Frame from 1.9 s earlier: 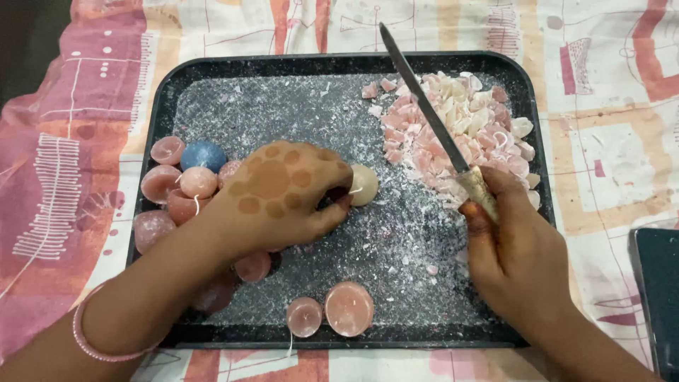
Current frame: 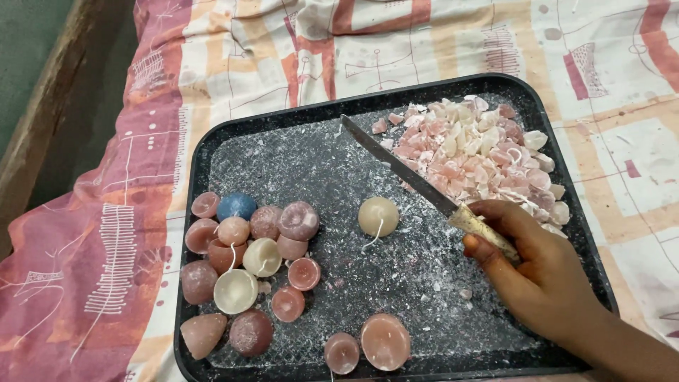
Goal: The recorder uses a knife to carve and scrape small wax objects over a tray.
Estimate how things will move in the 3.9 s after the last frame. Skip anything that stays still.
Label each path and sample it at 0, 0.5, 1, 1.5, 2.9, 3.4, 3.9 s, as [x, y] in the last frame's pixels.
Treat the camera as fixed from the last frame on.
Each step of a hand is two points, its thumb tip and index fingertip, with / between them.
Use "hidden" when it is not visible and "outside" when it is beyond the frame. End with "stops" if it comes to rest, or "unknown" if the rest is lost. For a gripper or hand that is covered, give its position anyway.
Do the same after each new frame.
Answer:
knife with cream handle: [437, 198] [430, 199] [436, 189] [422, 195] stops
cream dome candle with wick: [378, 216] [378, 216] [378, 216] [378, 216] [358, 200] [359, 197] [359, 188]
right hand: [471, 245]/[471, 217] [464, 243]/[464, 213] [469, 233]/[478, 200] [519, 256]/[474, 242] outside unknown

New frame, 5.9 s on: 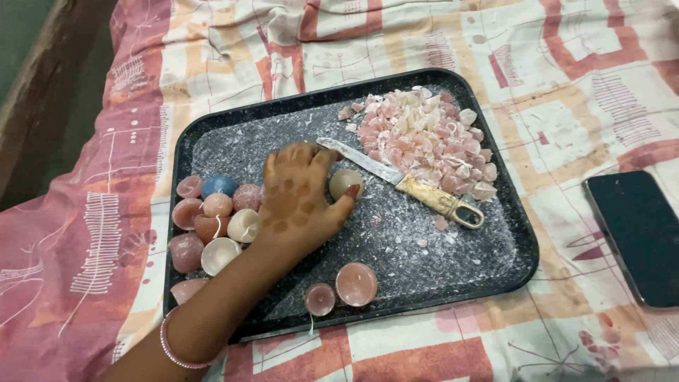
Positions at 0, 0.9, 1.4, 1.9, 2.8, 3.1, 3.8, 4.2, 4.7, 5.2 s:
knife with cream handle: [397, 179] [392, 170] [382, 181] [387, 188] [394, 158] [400, 153] [395, 149] [432, 122] [405, 187] [417, 133]
cream dome candle with wick: [345, 185] [346, 179] [351, 176] [357, 172] [363, 176] stops
small pink wax cup: hidden hidden hidden hidden [294, 226] [294, 226] [320, 207] [338, 195] [359, 182] [377, 171]
left hand: [355, 189]/[338, 158] [354, 199]/[334, 168] [352, 199]/[340, 168] [354, 194]/[344, 167] [321, 135]/[313, 126] [294, 235]/[288, 207] [327, 225]/[316, 202] [358, 194]/[361, 165] [334, 192]/[329, 165] [380, 188]/[367, 141]

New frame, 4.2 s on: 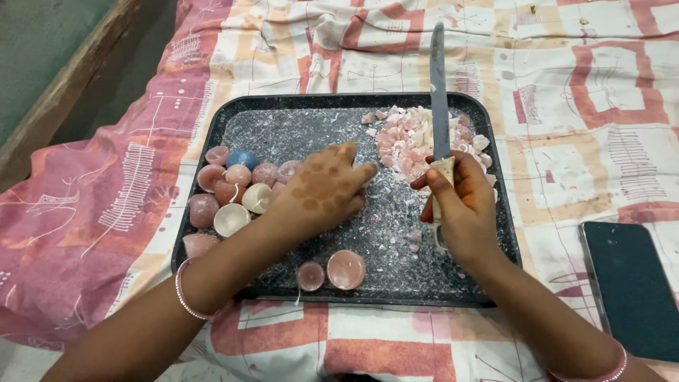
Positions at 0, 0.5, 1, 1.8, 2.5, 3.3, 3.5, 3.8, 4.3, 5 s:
knife with cream handle: [441, 146] [405, 203] [427, 155] [395, 192] stops
small pink wax cup: [340, 193] [362, 187] [381, 182] [372, 184] [372, 185] stops
left hand: [359, 198]/[368, 173] [337, 191]/[338, 165] [381, 198]/[379, 153] [377, 198]/[367, 166] [374, 200]/[365, 170] [370, 200]/[358, 189] stops
right hand: [432, 172]/[429, 162] [406, 212]/[404, 221] [428, 172]/[424, 173] [398, 211]/[400, 203] [400, 210]/[405, 206] [397, 218]/[405, 215] [396, 217]/[404, 212] [400, 216]/[410, 209] [398, 221]/[408, 217] [399, 217]/[410, 212]

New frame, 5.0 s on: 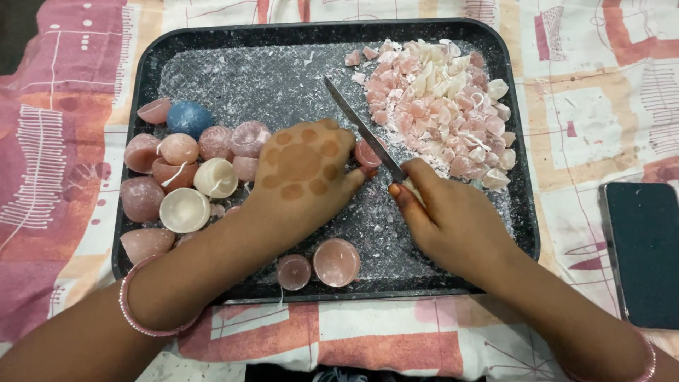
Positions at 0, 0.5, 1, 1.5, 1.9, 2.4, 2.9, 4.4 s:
left hand: [364, 175]/[347, 160] [365, 176]/[344, 159] [389, 143]/[345, 124] [434, 44]/[366, 12] [428, 58]/[365, 10] [424, 66]/[372, 5] [427, 52]/[367, 6] [417, 55]/[368, 11]
right hand: [397, 191]/[408, 182] [399, 182]/[414, 175] [398, 184]/[412, 179] [392, 197]/[408, 190] [392, 198]/[408, 193] [388, 200]/[403, 192] [398, 194]/[412, 188] [386, 200]/[406, 199]

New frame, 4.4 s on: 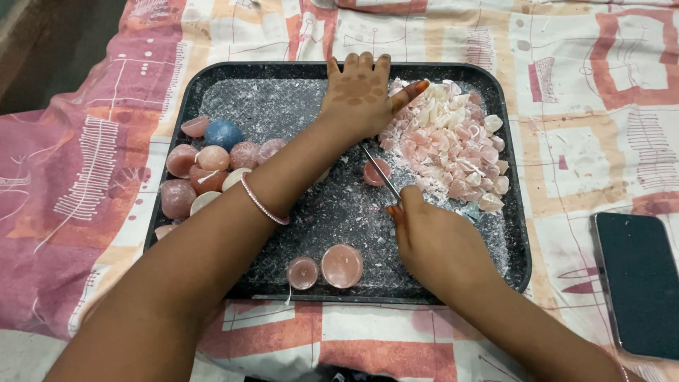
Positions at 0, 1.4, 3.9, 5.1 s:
knife with cream handle: [390, 187] [382, 196] [378, 195] [375, 194]
right hand: [394, 212]/[412, 213] [387, 223]/[406, 228] [378, 224]/[402, 225] [378, 221]/[399, 224]

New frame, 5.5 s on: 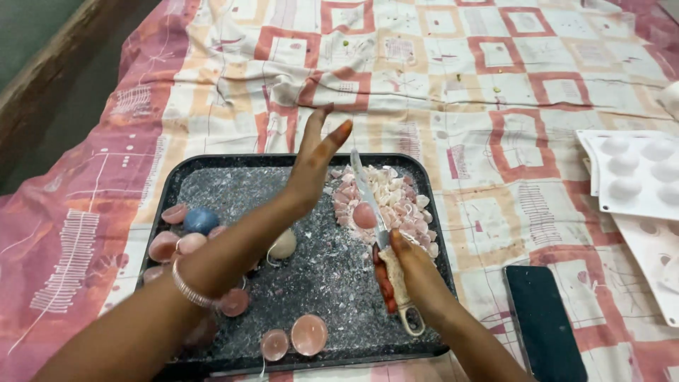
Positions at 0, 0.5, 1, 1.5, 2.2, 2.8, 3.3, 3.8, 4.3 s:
knife with cream handle: [381, 231] [355, 221] [371, 218] [395, 202] [378, 223] [389, 216] [384, 222] [373, 227] [381, 223]
small pink wax cup: [365, 215] [357, 217] [349, 218] [345, 224] [358, 235] [368, 228] [365, 238] [355, 241] [361, 237]
left hand: [351, 129]/[333, 112] [354, 199]/[362, 189] [350, 209]/[373, 189] [354, 225]/[359, 174] [359, 203]/[381, 188] [370, 233]/[372, 202] [361, 249]/[360, 237] [374, 245]/[379, 213] [370, 236]/[371, 213]
right hand: [394, 230]/[375, 261] [362, 227]/[353, 242] [378, 214]/[367, 241] [395, 204]/[389, 228] [350, 250]/[377, 230] [370, 238]/[395, 226] [368, 248]/[397, 233] [360, 251]/[387, 234] [362, 252]/[393, 237]

